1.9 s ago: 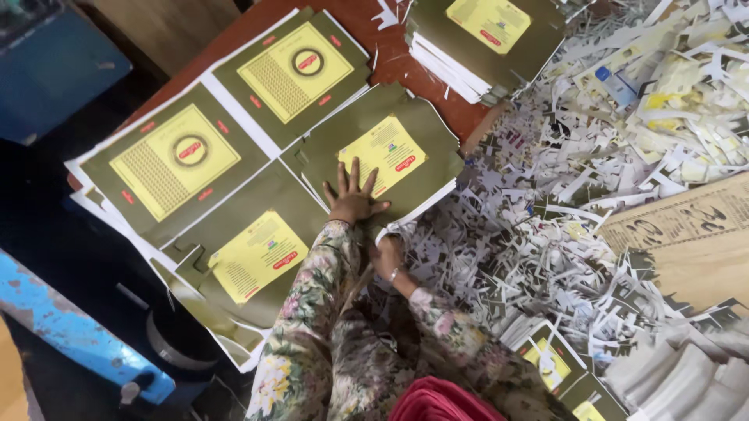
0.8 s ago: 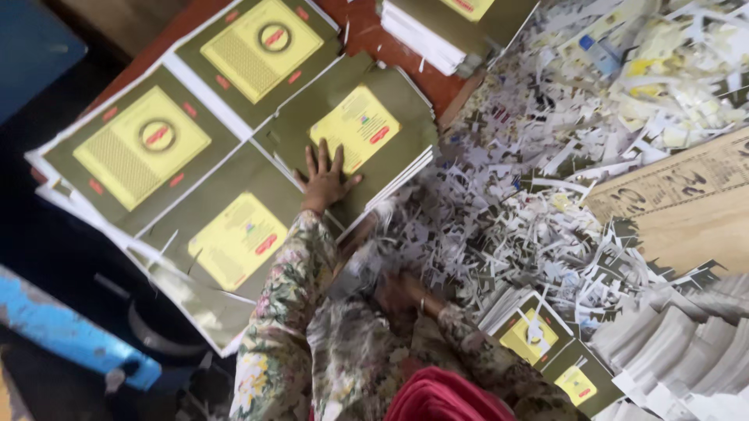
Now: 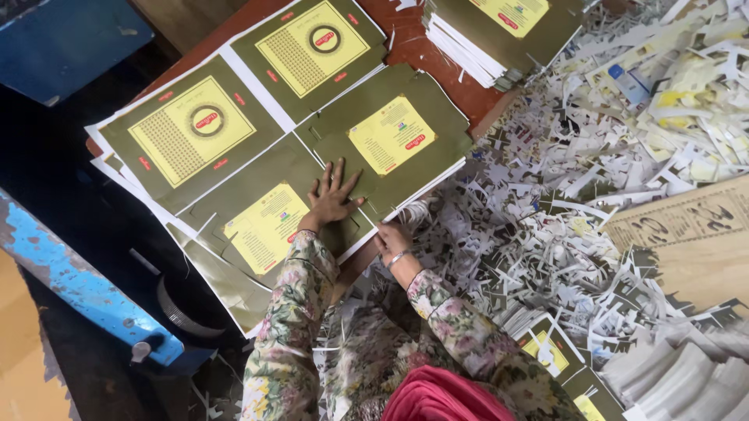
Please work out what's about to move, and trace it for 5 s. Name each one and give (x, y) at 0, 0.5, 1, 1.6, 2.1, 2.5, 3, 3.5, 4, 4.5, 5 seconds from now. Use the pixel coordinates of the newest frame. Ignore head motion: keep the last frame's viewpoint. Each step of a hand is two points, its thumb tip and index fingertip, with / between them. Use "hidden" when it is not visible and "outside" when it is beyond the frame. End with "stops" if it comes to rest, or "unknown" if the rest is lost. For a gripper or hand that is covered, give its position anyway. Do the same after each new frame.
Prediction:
notched paper offcut: (363, 240) (359, 243) (367, 237) (375, 228) (395, 231) (381, 313) hidden hidden hidden hidden hidden
left hand: (364, 204)/(359, 174) (363, 199)/(358, 175) (352, 204)/(361, 168) (376, 211)/(400, 181) (378, 210)/(399, 171) (381, 209)/(397, 169) (367, 210)/(370, 179) (365, 216)/(371, 180) (365, 209)/(369, 176) (367, 208)/(368, 179) (369, 220)/(404, 190)
right hand: (381, 223)/(384, 222) (372, 217)/(367, 212) (383, 209)/(365, 210) (368, 224)/(370, 221) (374, 228)/(374, 232) (405, 297)/(400, 295) (386, 240)/(383, 226) (375, 224)/(373, 222) (376, 214)/(367, 215) (381, 211)/(371, 211) (375, 214)/(365, 221)

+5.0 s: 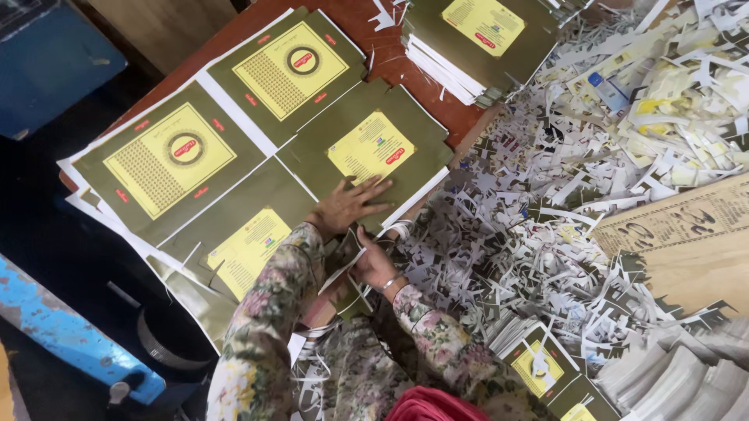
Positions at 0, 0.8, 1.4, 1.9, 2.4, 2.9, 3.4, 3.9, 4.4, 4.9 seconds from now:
notched paper offcut: hidden hidden (353, 255) (353, 256) (364, 258) (391, 303) hidden hidden hidden hidden
notched paper offcut: hidden hidden hidden hidden hidden hidden (350, 252) (352, 252) (354, 255) (380, 277)
left hand: (357, 236)/(390, 205) (349, 238)/(364, 193) (352, 229)/(352, 194) (350, 233)/(353, 195) (353, 231)/(348, 187) stops
right hand: (362, 229)/(353, 236) (409, 283)/(405, 270) (371, 245)/(371, 241) (360, 240)/(362, 239) (379, 240)/(374, 249) (404, 273)/(397, 256) (367, 251)/(362, 239) (365, 241)/(364, 239) (357, 229)/(354, 225) (373, 271)/(376, 279)

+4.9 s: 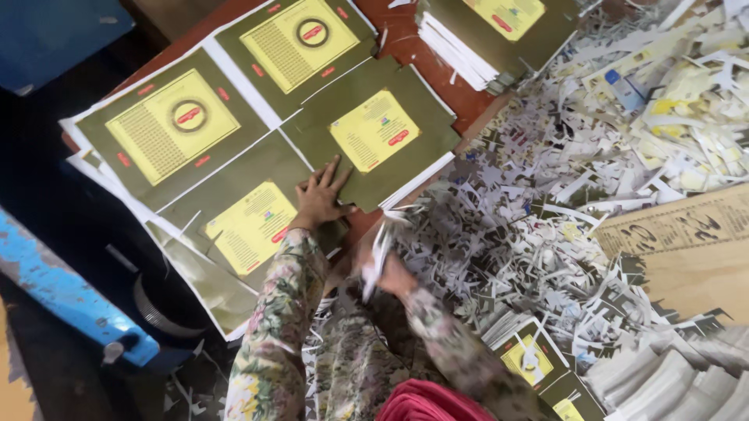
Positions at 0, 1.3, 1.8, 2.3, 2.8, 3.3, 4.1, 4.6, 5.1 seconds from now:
bunch of white paper edge trimmings: hidden hidden (257, 318) (257, 318) (252, 329) (251, 331) (169, 400) stops
left hand: (354, 214)/(349, 168) (355, 220)/(352, 171) (348, 258)/(327, 235) (333, 297)/(318, 266) (304, 326)/(307, 306) (239, 318)/(256, 310) (315, 277)/(303, 263) (268, 268)/(244, 273) (265, 252)/(243, 250)
right hand: (371, 254)/(373, 262) (368, 307)/(380, 310) (382, 214)/(390, 214) (368, 316)/(367, 301) (309, 272)/(272, 239) (285, 259)/(261, 243) (325, 246)/(292, 227) (220, 180)/(209, 175) (221, 290)/(208, 292)

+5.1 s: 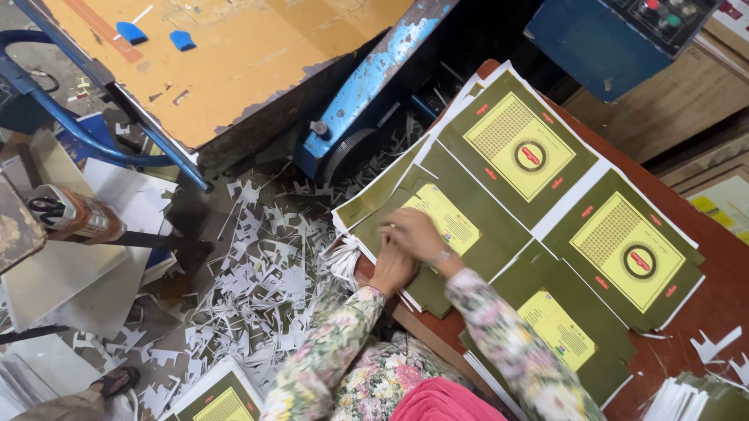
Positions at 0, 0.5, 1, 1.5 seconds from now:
bunch of white paper edge trimmings: (343, 251) (333, 230) (330, 223) (348, 187)
left hand: (420, 260)/(419, 240) (420, 259)/(418, 239) (423, 250)/(419, 229) (427, 243)/(421, 222)
right hand: (387, 232)/(385, 221) (363, 238)/(340, 224) (346, 239)/(354, 231) (355, 205)/(367, 215)

